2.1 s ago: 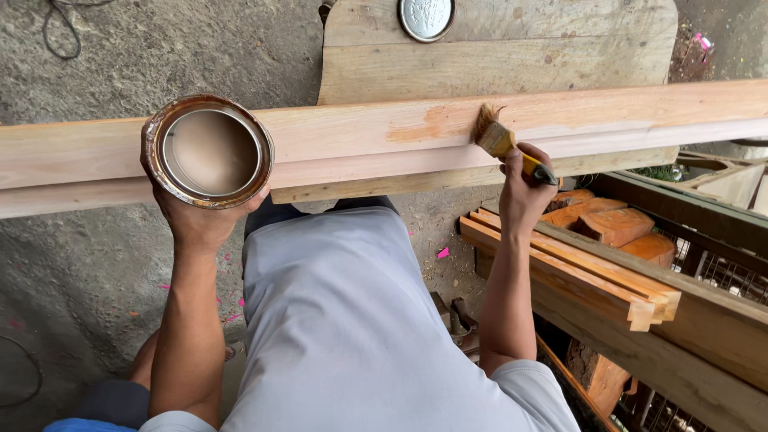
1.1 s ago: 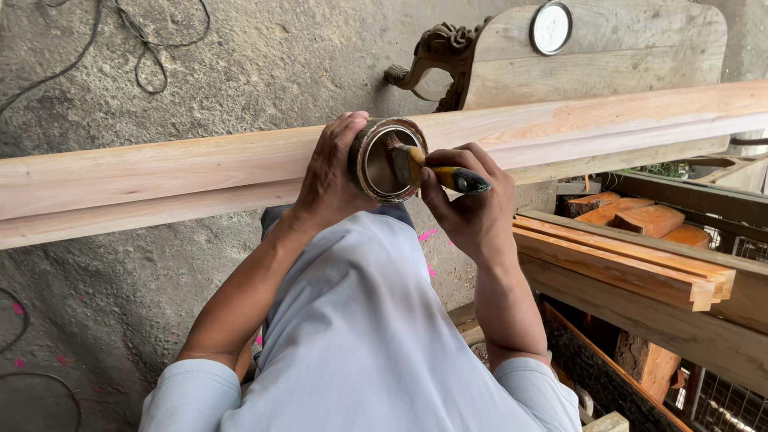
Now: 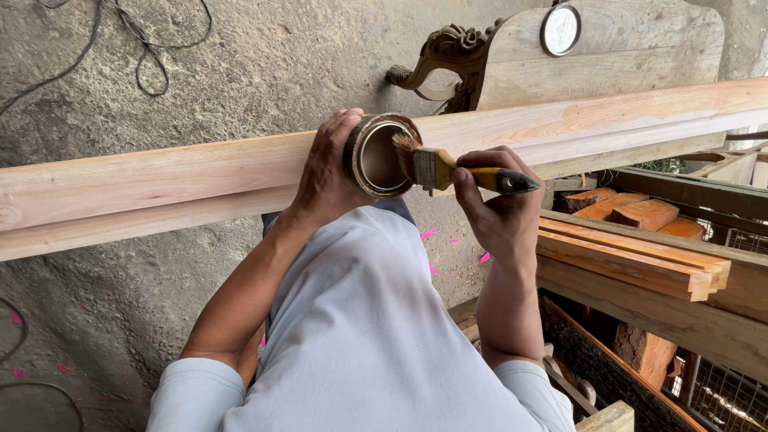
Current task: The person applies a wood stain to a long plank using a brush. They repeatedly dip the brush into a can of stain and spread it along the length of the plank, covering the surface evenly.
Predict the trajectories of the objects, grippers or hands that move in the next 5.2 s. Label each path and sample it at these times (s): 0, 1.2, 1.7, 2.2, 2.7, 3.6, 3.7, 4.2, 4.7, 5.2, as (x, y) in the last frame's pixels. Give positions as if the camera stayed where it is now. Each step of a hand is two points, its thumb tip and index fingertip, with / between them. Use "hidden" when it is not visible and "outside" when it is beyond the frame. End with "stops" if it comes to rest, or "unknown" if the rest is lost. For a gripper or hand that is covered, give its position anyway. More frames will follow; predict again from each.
open metal can of wood stain: (384, 155) (263, 109) (256, 104) (294, 101) (369, 100) (441, 117) (441, 118) (441, 126) (503, 120) (574, 133)
paintbrush with yellow and black handle: (461, 175) (393, 158) (386, 164) (445, 151) (495, 135) (584, 147) (532, 147) (641, 147) (661, 132) (606, 145)
left hand: (388, 192)/(354, 118) (305, 159)/(211, 82) (305, 156)/(238, 84) (333, 153)/(275, 84) (402, 153)/(357, 92) (466, 162)/(427, 105) (468, 166)/(428, 109) (461, 175)/(437, 117) (514, 167)/(493, 120) (586, 170)/(567, 118)
right hand: (458, 169)/(462, 163) (399, 165)/(400, 153) (393, 180)/(396, 166) (450, 164)/(453, 156) (502, 142)/(505, 135) (587, 139)/(589, 136) (529, 150)/(532, 145) (641, 137)/(639, 139) (673, 126)/(662, 127) (613, 148)/(612, 141)

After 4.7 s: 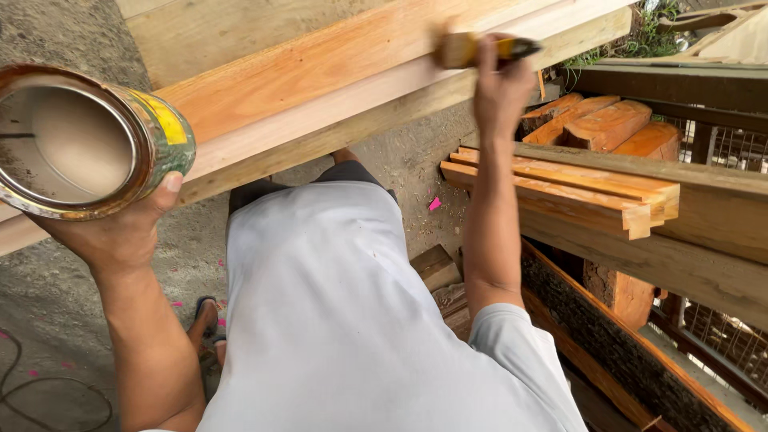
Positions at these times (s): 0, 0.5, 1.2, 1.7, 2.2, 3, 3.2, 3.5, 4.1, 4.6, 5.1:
open metal can of wood stain: (84, 142) (201, 129) (307, 61) (423, 10) (456, 5) outside (473, 3) (439, 62) (297, 227) (232, 374) (152, 417)
paintbrush with yellow and black handle: (480, 49) (376, 98) (543, 16) (498, 44) (566, 16) outside outside outside outside (236, 141) (61, 247)
left hand: (173, 187)/(57, 149) (276, 166)/(175, 112) (359, 112)/(282, 46) (473, 59)/(407, 0) (501, 55)/outside (519, 43)/outside (517, 50)/outside (492, 86)/(419, 50) (350, 222)/(281, 210) (275, 354)/(204, 380) (200, 395)/outside
right hand: (487, 36)/(485, 39) (385, 100)/(388, 88) (555, 11)/(547, 13) (512, 60)/(512, 46) (581, 21)/(586, 9) outside outside outside outside (224, 141)/(229, 133) (54, 251)/(55, 242)

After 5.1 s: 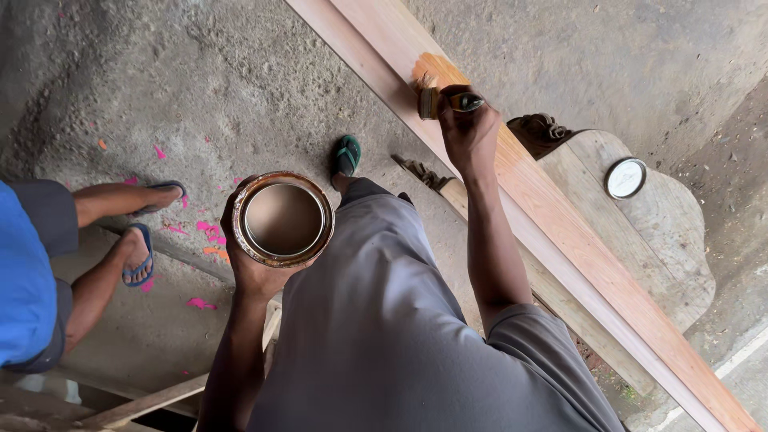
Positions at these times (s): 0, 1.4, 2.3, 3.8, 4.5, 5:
open metal can of wood stain: (282, 220) outside outside outside outside outside
paintbrush with yellow and black handle: (444, 102) (447, 89) (541, 191) (593, 136) (579, 124) (585, 107)
round metal can lid: (624, 178) (624, 178) (624, 178) (624, 178) (619, 115) (611, 85)
left hand: (319, 253)/(248, 193) (347, 36)/outside (363, 38)/outside outside (348, 14)/outside (384, 23)/outside
right hand: (442, 99)/(445, 97) (436, 100)/(453, 87) (555, 189)/(547, 194) (578, 136)/(585, 144) (584, 123)/(581, 126) (578, 111)/(580, 116)

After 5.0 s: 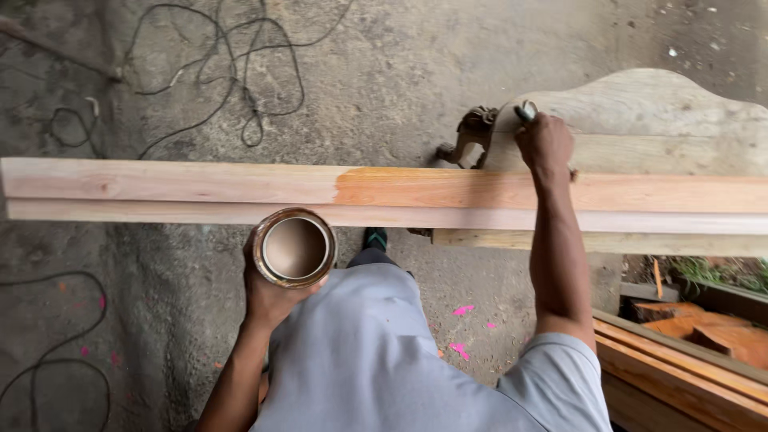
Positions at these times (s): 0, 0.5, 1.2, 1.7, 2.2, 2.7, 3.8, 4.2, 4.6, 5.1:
open metal can of wood stain: (294, 247) (365, 216) (516, 366) outside outside (554, 417) (332, 408) (238, 420) (203, 425) outside
paintbrush with yellow and black handle: (528, 121) (571, 248) outside outside outside outside outside outside outside outside
round metal can lid: (528, 112) (599, 242) outside outside outside stops
left hand: (324, 273)/(282, 226) (384, 257)/(368, 195) (495, 401)/(528, 345) outside outside outside/(564, 410) outside/(300, 390) outside/(201, 411) outside/(153, 431) outside
right hand: (526, 130)/(532, 129) (562, 250)/(567, 248) outside outside outside outside outside outside outside outside

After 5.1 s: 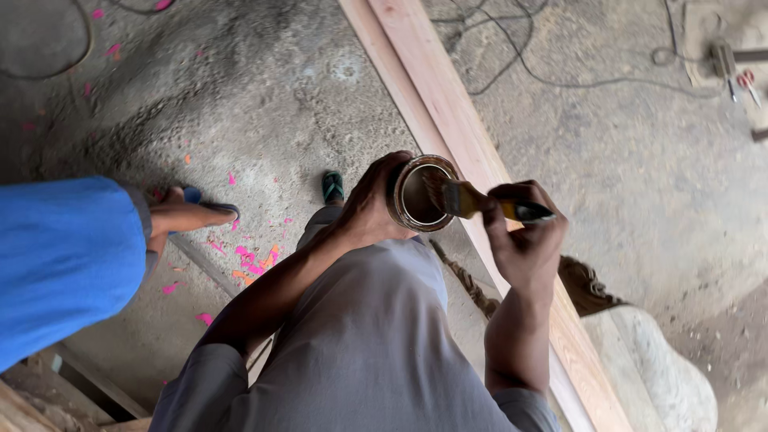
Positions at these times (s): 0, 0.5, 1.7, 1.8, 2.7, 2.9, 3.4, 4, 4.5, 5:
open metal can of wood stain: (425, 193) (387, 142) outside outside outside outside outside outside outside outside
paintbrush with yellow and black handle: (486, 204) (476, 186) (439, 136) (446, 169) (440, 68) (432, 60) (439, 95) (431, 106) (418, 104) (433, 120)
left hand: (420, 227)/(407, 159) (388, 183)/(370, 102) (337, 34)/outside (345, 28)/outside outside outside outside outside outside outside
right hand: (488, 199)/(489, 192) (490, 186)/(488, 181) (438, 138)/(446, 135) (448, 174)/(455, 173) (438, 73)/(449, 69) (428, 56)/(440, 54) (438, 99)/(447, 102) (420, 96)/(430, 96) (419, 115)/(430, 115) (427, 123)/(437, 125)

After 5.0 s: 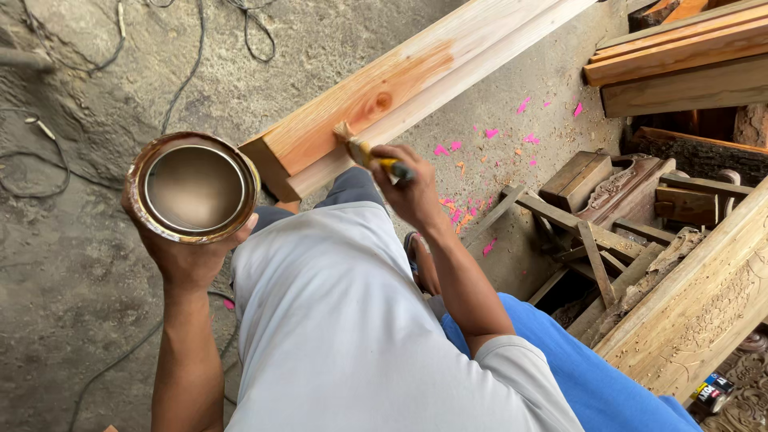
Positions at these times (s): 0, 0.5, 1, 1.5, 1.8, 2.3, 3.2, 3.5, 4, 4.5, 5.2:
open metal can of wood stain: (192, 188) (272, 70) (300, 41) (294, 53) (290, 54) (290, 49) (356, 34) (366, 25) (379, 21) stops
paintbrush with yellow and black handle: (374, 161) (555, 42) (430, 85) (398, 100) (491, 45) (495, 55) (529, 4) outside outside (565, 28) (451, 86)
left hand: (257, 218)/(165, 169) (333, 111)/(261, 53) (357, 91)/(284, 27) (339, 94)/(271, 34) (334, 100)/(268, 38) (339, 93)/(276, 33) (402, 72)/(347, 16) (408, 69)/(357, 12) (418, 66)/(368, 7) (412, 70)/(367, 12) (416, 69)/(374, 10)
right hand: (378, 168)/(380, 156) (554, 39)/(556, 35) (440, 97)/(441, 81) (402, 128)/(400, 103) (489, 36)/(489, 29) (500, 50)/(498, 46) (525, 16)/outside outside outside (555, 31)/(554, 29) (463, 93)/(464, 83)

